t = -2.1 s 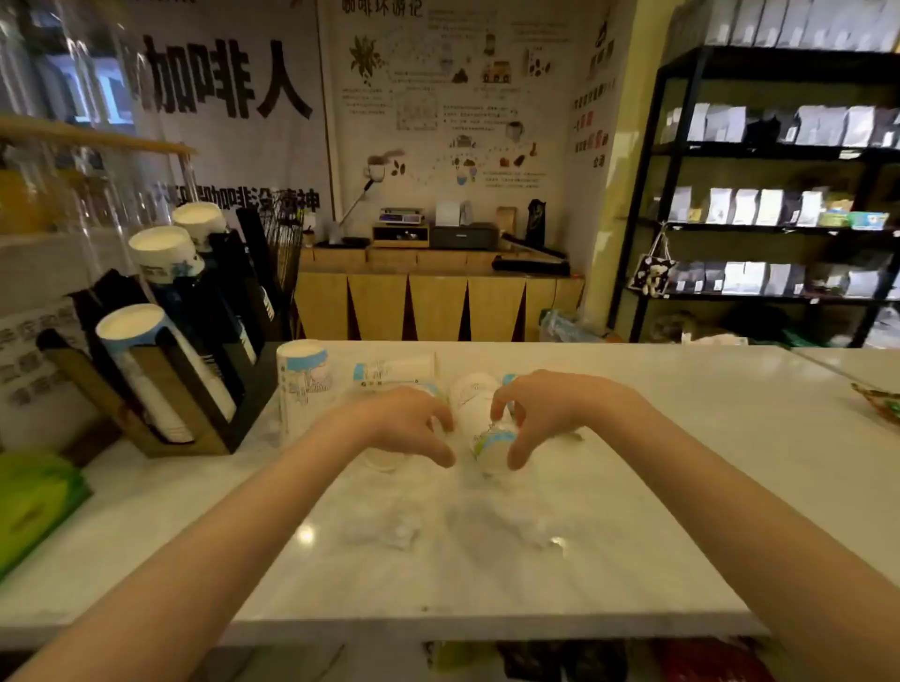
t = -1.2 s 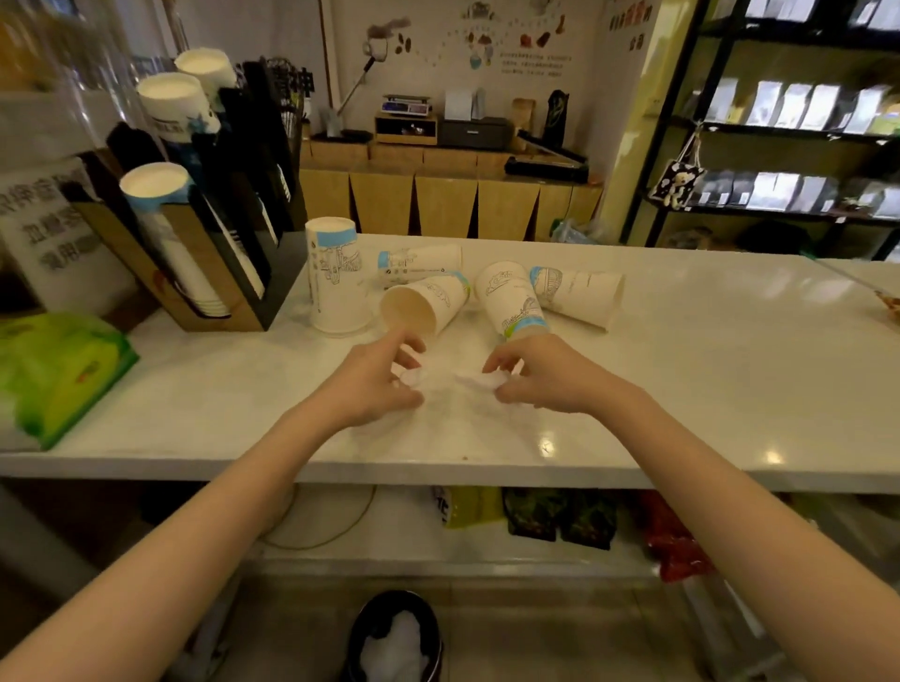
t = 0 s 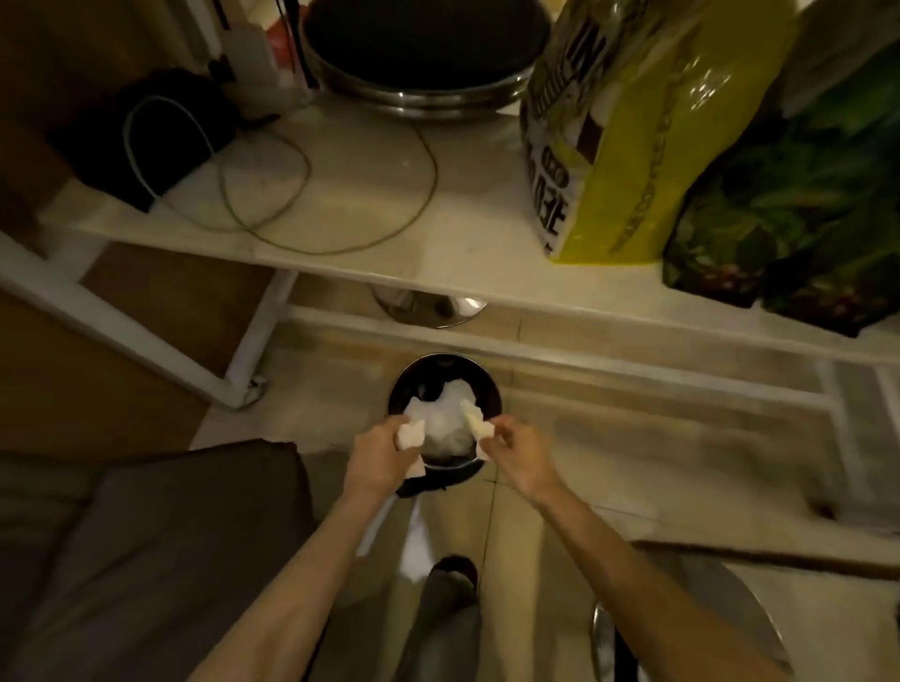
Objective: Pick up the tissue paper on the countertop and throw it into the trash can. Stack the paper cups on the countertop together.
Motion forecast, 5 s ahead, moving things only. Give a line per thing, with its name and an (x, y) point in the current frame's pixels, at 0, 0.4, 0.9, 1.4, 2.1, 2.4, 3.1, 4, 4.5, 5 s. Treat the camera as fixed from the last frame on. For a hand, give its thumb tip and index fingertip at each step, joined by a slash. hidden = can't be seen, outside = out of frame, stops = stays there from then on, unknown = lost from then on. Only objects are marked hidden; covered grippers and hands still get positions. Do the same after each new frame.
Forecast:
crumpled white tissue: (411, 437) (423, 422) hidden hidden hidden hidden hidden hidden hidden hidden
left hand: (416, 450)/(408, 419) (429, 431)/(409, 404) (447, 422)/(433, 364) unknown
right hand: (483, 442)/(484, 427) (464, 432)/(475, 408) (477, 407)/(488, 360) unknown

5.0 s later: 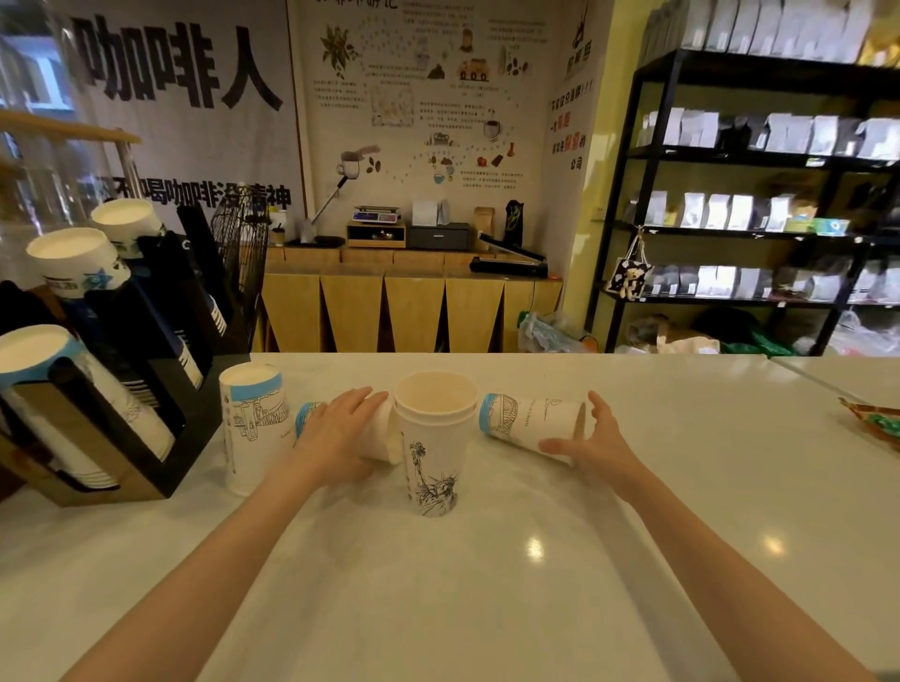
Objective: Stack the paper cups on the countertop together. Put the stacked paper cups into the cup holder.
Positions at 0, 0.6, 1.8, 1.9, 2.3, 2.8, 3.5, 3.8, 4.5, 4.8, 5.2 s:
white paper cup with statue drawing: (435, 458) (435, 458) (435, 458) (435, 458) (435, 458) (437, 462) (437, 461) (428, 420) (294, 288) (255, 320) (246, 379)
white paper cup with blue band: (352, 429) (361, 369) (423, 331) (419, 337) (436, 367) (438, 396) hidden hidden hidden hidden hidden
white paper cup with blue band: (533, 425) (537, 399) (533, 216) (525, 225) (493, 258) (446, 354) (438, 385) (412, 344) hidden hidden hidden
left hand: (381, 463)/(383, 387) (385, 411)/(362, 339) (442, 328)/(374, 249) (442, 333)/(373, 250) (461, 392)/(412, 317) (455, 420)/(412, 349) (445, 427)/(426, 364) (414, 380)/(401, 355) (274, 353)/(224, 300) (265, 386)/(224, 366) (259, 445)/(220, 436)
right hand: (539, 444)/(588, 393) (551, 385)/(593, 368) (585, 199)/(571, 196) (575, 205)/(562, 204) (520, 229)/(518, 221) (425, 362)/(439, 306) (429, 496)/(431, 430) (422, 456)/(422, 404) (297, 261)/(346, 221) (238, 287)/(287, 244) (221, 357)/(259, 304)

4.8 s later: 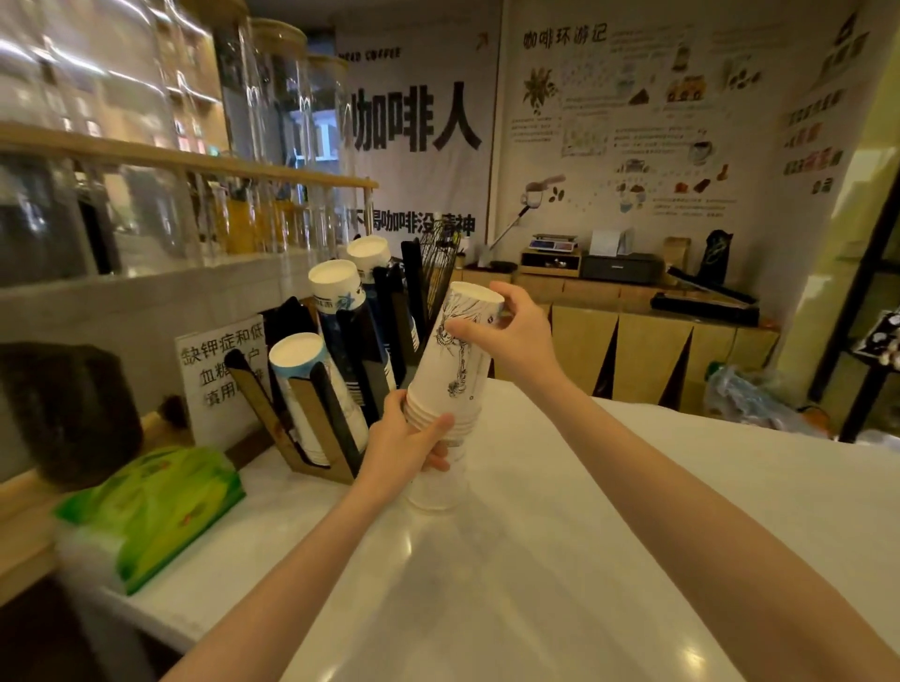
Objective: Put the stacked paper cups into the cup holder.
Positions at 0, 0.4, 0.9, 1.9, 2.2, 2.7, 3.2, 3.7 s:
white paper cup with statue drawing: (456, 352) (436, 401) (433, 419) (414, 271) (319, 204) (262, 265) (283, 347) (289, 348)
left hand: (454, 414)/(422, 387) (437, 464)/(406, 445) (437, 500)/(396, 446) (418, 379)/(370, 299) (337, 311)/(291, 249) (298, 352)/(267, 288) (290, 396)/(280, 322) (304, 340)/(269, 269)
right hand: (448, 322)/(491, 283) (422, 380)/(456, 334) (433, 473)/(462, 404) (404, 377)/(413, 305) (312, 287)/(332, 239) (263, 330)/(288, 280) (275, 372)/(299, 351) (291, 339)/(318, 303)

